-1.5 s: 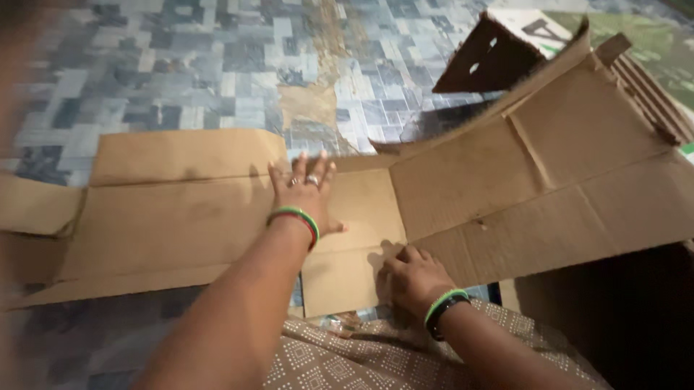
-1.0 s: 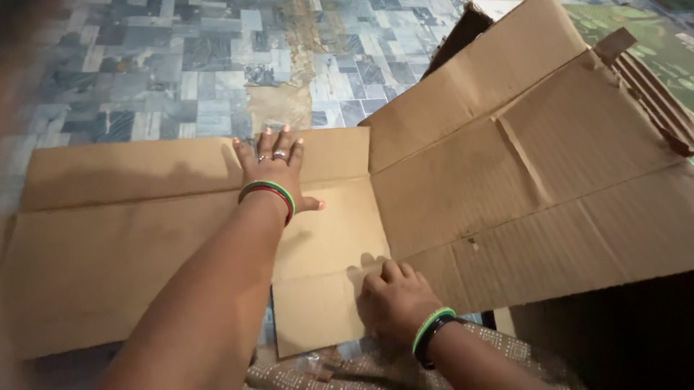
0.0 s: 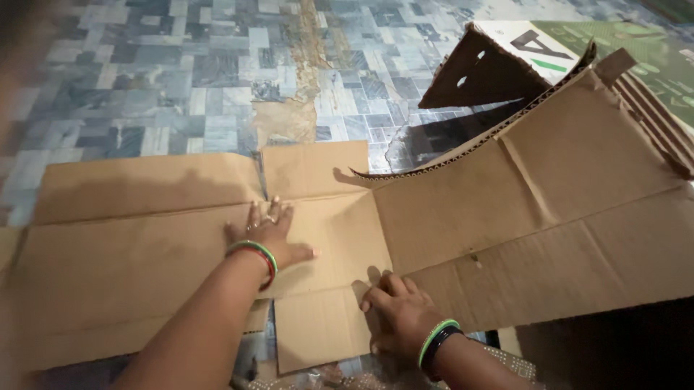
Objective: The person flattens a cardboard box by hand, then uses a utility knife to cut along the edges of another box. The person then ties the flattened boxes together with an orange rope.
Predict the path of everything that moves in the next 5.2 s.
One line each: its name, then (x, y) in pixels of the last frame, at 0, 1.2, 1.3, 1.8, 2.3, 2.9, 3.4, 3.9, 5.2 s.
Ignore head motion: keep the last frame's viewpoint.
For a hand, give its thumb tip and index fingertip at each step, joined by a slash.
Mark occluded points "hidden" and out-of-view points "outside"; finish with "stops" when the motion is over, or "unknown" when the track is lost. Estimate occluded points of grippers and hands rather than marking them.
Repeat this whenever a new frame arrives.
cut-open Mahakosh cardboard box: (325, 241) (324, 243) (323, 244) (323, 253) (323, 253) (325, 252) (327, 249) (318, 237) (189, 221)
left hand: (314, 258)/(289, 205) (294, 326)/(277, 259) (294, 323)/(277, 267) (258, 311)/(240, 284) (243, 285)/(239, 273) (191, 303)/(194, 304) (182, 297)/(176, 298) (213, 282)/(208, 279) (142, 309)/(188, 287)
right hand: (379, 351)/(365, 306) (372, 333)/(356, 297) (370, 333)/(358, 304) (402, 339)/(393, 309) (421, 326)/(428, 301) (469, 304)/(500, 307) (482, 295)/(485, 294) (450, 292)/(461, 282) (269, 349)/(242, 280)

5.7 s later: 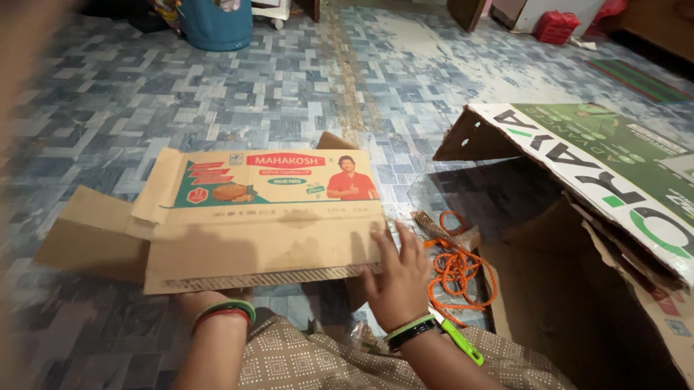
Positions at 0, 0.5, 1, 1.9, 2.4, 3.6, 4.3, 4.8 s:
cut-open Mahakosh cardboard box: (252, 217) (238, 226) (212, 217) (159, 211) (167, 216) stops
left hand: (176, 265)/(205, 251) (222, 265)/(244, 269) (299, 256)/(304, 253) (132, 264)/(107, 267) (171, 255)/(128, 252) (309, 250)/(305, 243) (372, 273)/(370, 267) (429, 281)/(426, 277)
right hand: (365, 273)/(375, 234) (346, 286)/(357, 239) (303, 301)/(322, 236) (365, 318)/(368, 283) (369, 316)/(369, 288) (428, 247)/(426, 230) (530, 274)/(530, 264) (556, 281)/(557, 273)

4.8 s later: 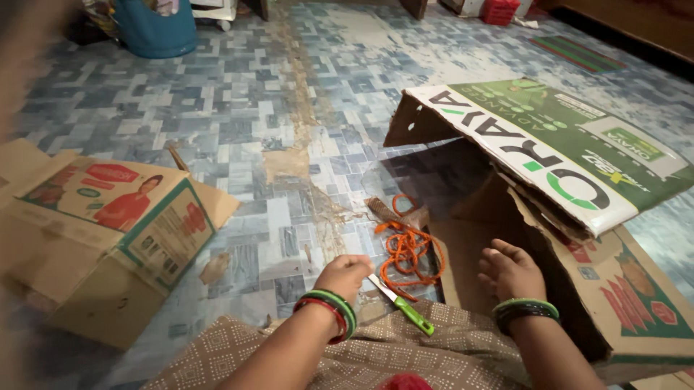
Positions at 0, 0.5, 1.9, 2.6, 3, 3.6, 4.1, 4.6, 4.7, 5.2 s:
open-topped Mahakosh cardboard box: (548, 265) (548, 265) (530, 256) (476, 231) (463, 220) (425, 220) (395, 209) (344, 207) (336, 207) (311, 220)
left hand: (371, 268)/(370, 264) (423, 258)/(421, 257) (478, 285)/(463, 274) (435, 275)/(402, 258) (419, 265)/(390, 251) (352, 247)/(316, 228) (314, 235)/(312, 231) (253, 232)/(253, 223) (242, 230)/(241, 223) (217, 230)/(217, 217)
right hand: (493, 251)/(496, 243) (502, 251)/(504, 240) (615, 255)/(611, 240) (580, 230)/(571, 207) (566, 208)/(557, 188) (527, 207)/(530, 189) (497, 213)/(502, 195) (440, 218)/(444, 200) (430, 219)/(432, 201) (404, 231)/(406, 213)

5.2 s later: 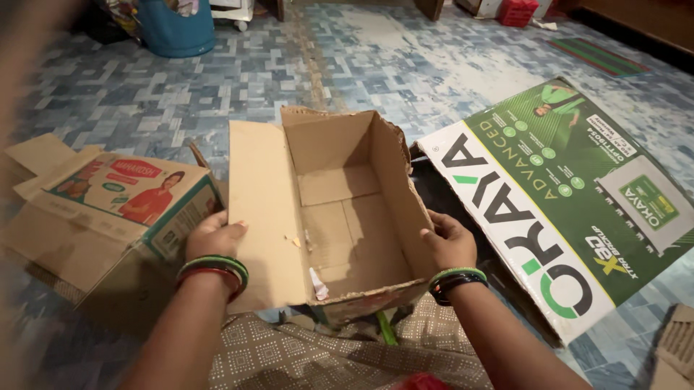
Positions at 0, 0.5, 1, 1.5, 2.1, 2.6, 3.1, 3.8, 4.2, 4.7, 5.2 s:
open-topped Mahakosh cardboard box: (331, 217) (320, 229) (318, 224) (314, 215) (304, 209) (298, 208) (286, 209) (288, 207) (286, 204) stops
green-handled knife: (384, 324) (384, 324) (384, 324) (384, 324) (379, 315) (386, 306) (414, 294) (406, 272) (396, 288) (398, 287) (404, 288)
left hand: (244, 222)/(243, 210) (233, 228)/(209, 205) (353, 291)/(343, 261) (334, 291)/(334, 275) (319, 284)/(321, 270) (314, 283)/(316, 269) (297, 280)/(298, 264) (308, 276)/(307, 260) (340, 272)/(333, 262) (337, 266)/(329, 265) (334, 252)/(327, 240)
right hand: (423, 231)/(426, 213) (409, 231)/(407, 221) (427, 255)/(419, 253) (407, 301)/(407, 291) (382, 316)/(389, 307) (383, 317)/(396, 307) (420, 304)/(423, 301) (408, 283)/(401, 279) (396, 293)/(393, 294) (397, 291)/(394, 293) (403, 286)/(400, 288)

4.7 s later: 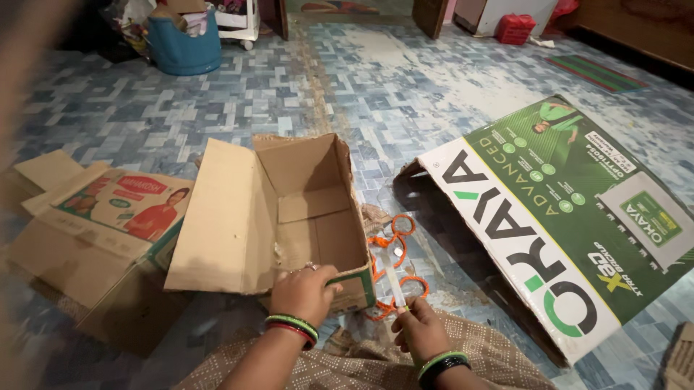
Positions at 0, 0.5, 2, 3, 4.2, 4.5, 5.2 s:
open-topped Mahakosh cardboard box: (286, 223) (288, 219) (305, 221) (306, 225) (307, 232) (310, 228) (304, 225)
green-handled knife: (401, 305) (407, 306) (416, 304) (414, 304) (407, 304) (403, 304) (405, 316)
left hand: (340, 285)/(332, 283) (337, 271)/(329, 258) (323, 252)/(315, 239) (289, 258)/(291, 256) (288, 274)/(291, 266) (291, 279)/(296, 276) (302, 278)/(277, 249)
right hand: (400, 309)/(397, 311) (406, 304)/(403, 306) (414, 297)/(409, 304) (413, 301)/(409, 305) (407, 302)/(401, 303) (404, 306)/(398, 302) (406, 331)/(407, 305)

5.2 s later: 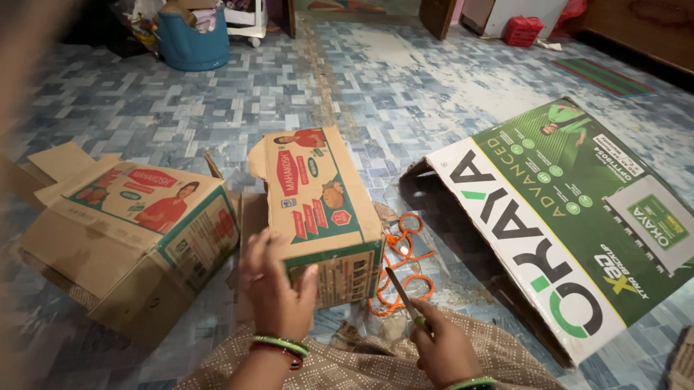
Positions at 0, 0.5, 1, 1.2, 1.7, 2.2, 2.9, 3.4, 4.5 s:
green-handled knife: (413, 312) (409, 306) (408, 297) (411, 299) (413, 300) (411, 294) (395, 277) (390, 281) (390, 284)
left hand: (311, 271)/(288, 241) (353, 259)/(353, 220) (348, 265)/(350, 227) (346, 266)/(350, 227) stops
right hand: (413, 327)/(414, 302) (413, 321)/(412, 296) (416, 313)/(411, 290) (417, 312)/(414, 291) (423, 318)/(419, 295) (424, 314)/(414, 287) (419, 294)/(394, 272) (411, 306)/(392, 277) (410, 317)/(396, 286)

